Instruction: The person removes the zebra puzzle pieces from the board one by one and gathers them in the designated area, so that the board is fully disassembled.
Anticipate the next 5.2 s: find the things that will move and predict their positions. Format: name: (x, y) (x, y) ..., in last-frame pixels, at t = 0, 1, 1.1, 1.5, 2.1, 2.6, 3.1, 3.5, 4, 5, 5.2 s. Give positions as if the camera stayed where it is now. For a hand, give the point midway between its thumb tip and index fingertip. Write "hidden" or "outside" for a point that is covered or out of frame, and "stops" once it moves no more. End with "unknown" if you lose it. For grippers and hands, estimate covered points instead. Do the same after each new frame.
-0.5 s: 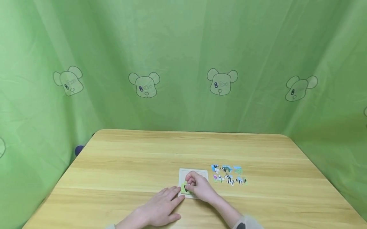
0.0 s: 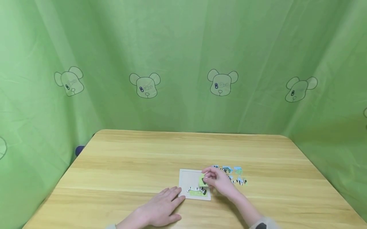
green puzzle piece with black hoof: (203, 181) (221, 190) stops
puzzle piece with zebra legs and grass: (194, 191) (194, 191) (194, 191) (194, 191) (194, 191) (193, 191) (193, 191) (195, 191) (215, 184) (232, 191) (232, 191)
right hand: (211, 175) (229, 187) (229, 187) (227, 185) (205, 188) (204, 190) (205, 189) (207, 188) (225, 180) (242, 187) (242, 186)

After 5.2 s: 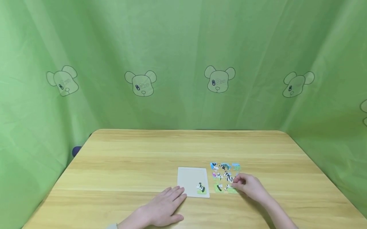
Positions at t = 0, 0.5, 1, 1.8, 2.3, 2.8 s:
corner puzzle piece with striped hind leg: (201, 188) (201, 188) (201, 188) (201, 187) (219, 185) (242, 185)
right hand: (240, 183) (226, 176) (208, 182) (209, 185) (228, 180) (249, 180)

